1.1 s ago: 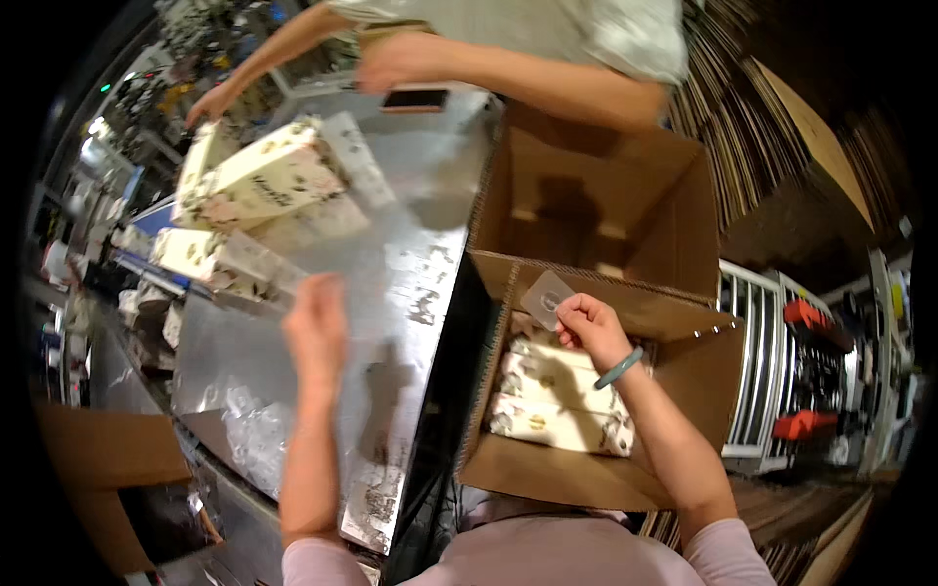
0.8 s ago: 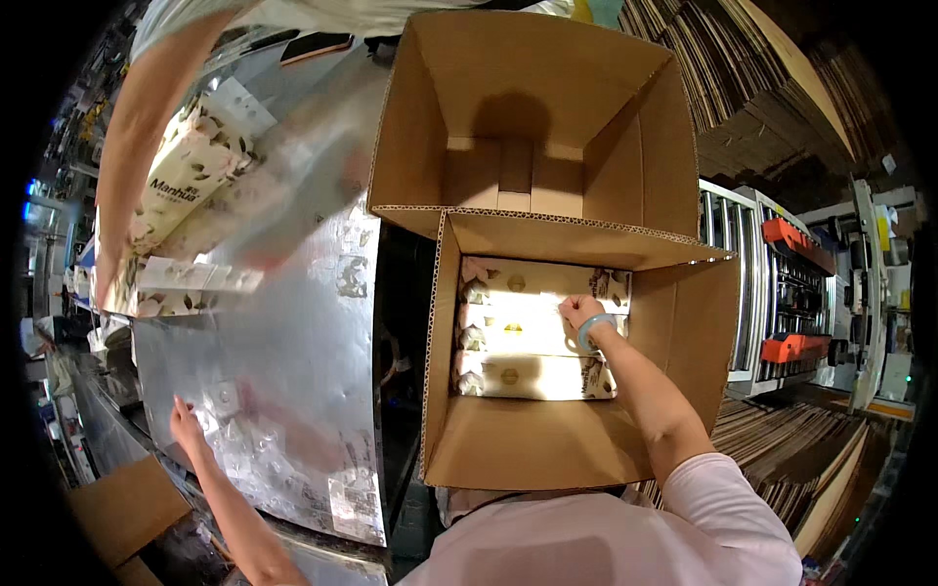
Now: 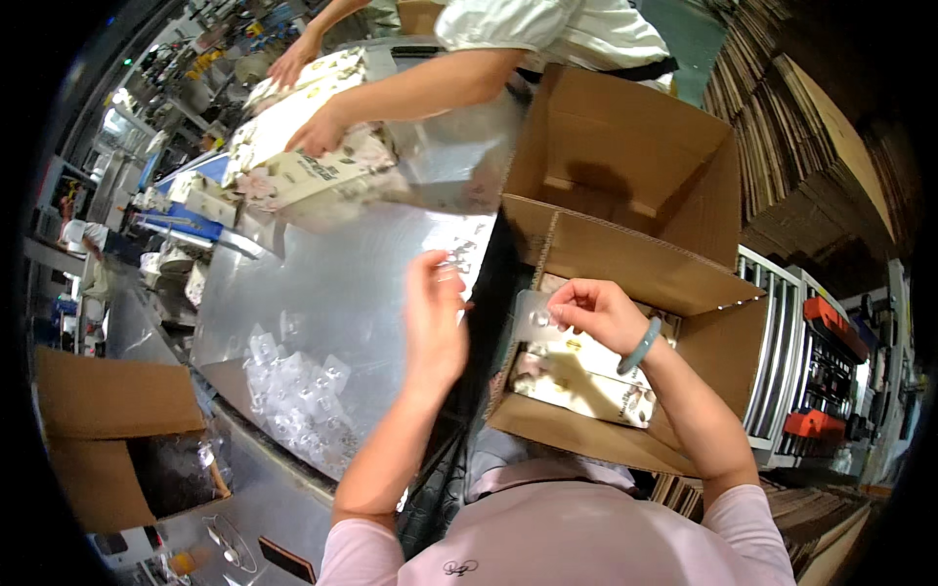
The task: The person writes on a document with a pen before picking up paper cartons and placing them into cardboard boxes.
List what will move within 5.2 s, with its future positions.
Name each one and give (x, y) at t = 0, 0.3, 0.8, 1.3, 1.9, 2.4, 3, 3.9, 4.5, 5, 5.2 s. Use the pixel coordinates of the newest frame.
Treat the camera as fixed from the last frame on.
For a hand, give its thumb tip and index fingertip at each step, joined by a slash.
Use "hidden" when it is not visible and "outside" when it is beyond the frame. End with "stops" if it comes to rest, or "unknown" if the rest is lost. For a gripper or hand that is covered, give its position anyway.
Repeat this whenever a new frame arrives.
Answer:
clear plastic adhesive hook: (536, 316) (596, 330) hidden hidden hidden hidden hidden hidden hidden hidden hidden
cream floral tissue pack: (202, 195) (202, 195) (202, 195) (259, 196) (356, 173) (637, 399) (592, 393) stops
cream floral tissue pack: hidden hidden hidden (164, 190) (164, 190) (164, 190) (234, 184) (268, 260) (373, 223) (351, 166) (722, 91)
cream floral tissue pack: hidden hidden hidden (109, 188) (109, 188) (109, 188) (109, 188) (179, 178) (230, 183) (221, 184) (141, 63)
left hand: (444, 276)/(442, 262) (351, 365)/(354, 359) (292, 289)/(271, 274) (290, 218)/(253, 201) (356, 242)/(339, 154) (627, 419)/(671, 398) (289, 163)/(273, 168) (252, 162)/(232, 149) (327, 245)/(320, 221) (339, 307)/(329, 239) (364, 375)/(359, 233)
right hand: (555, 312)/(552, 314) (595, 327)/(596, 331) (611, 320)/(619, 302) (653, 311)/(660, 293) (720, 351)/(750, 311) (733, 325)/(743, 302) (807, 547)/(549, 488) (360, 297)/(371, 235) (407, 232)/(426, 202) (413, 240)/(440, 148) (552, 342)/(567, 268)

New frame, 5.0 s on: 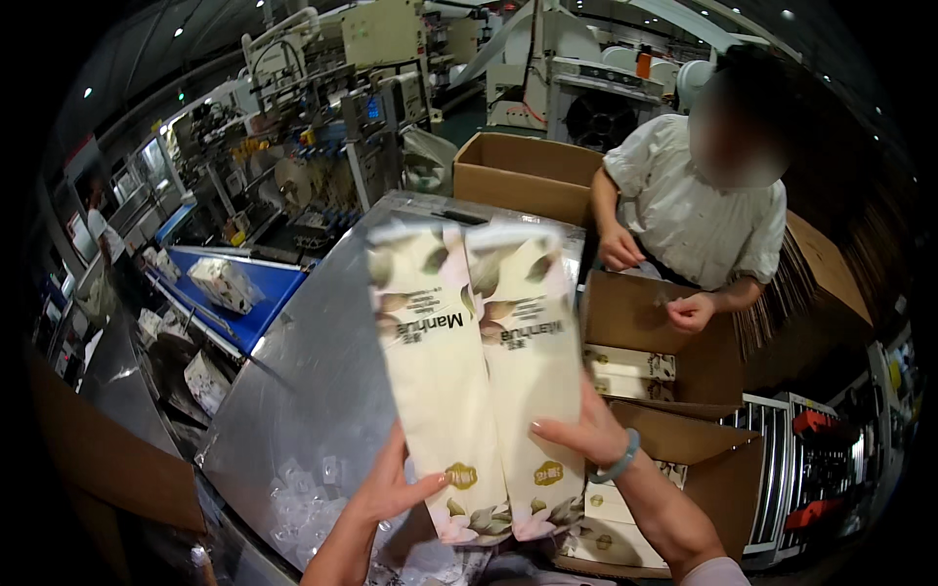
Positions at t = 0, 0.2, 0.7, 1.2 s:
cream floral tissue pack: (529, 381) (765, 353) (722, 505) (711, 495)
cream floral tissue pack: (437, 381) (656, 368) (808, 452) (768, 455)
left hand: (448, 477)/(432, 413) (537, 536)/(535, 436) (714, 466)/(730, 418) (692, 451)/(707, 433)
right hand: (537, 432)/(549, 355) (646, 498)/(658, 451) (652, 537)/(648, 522) (707, 525)/(704, 499)

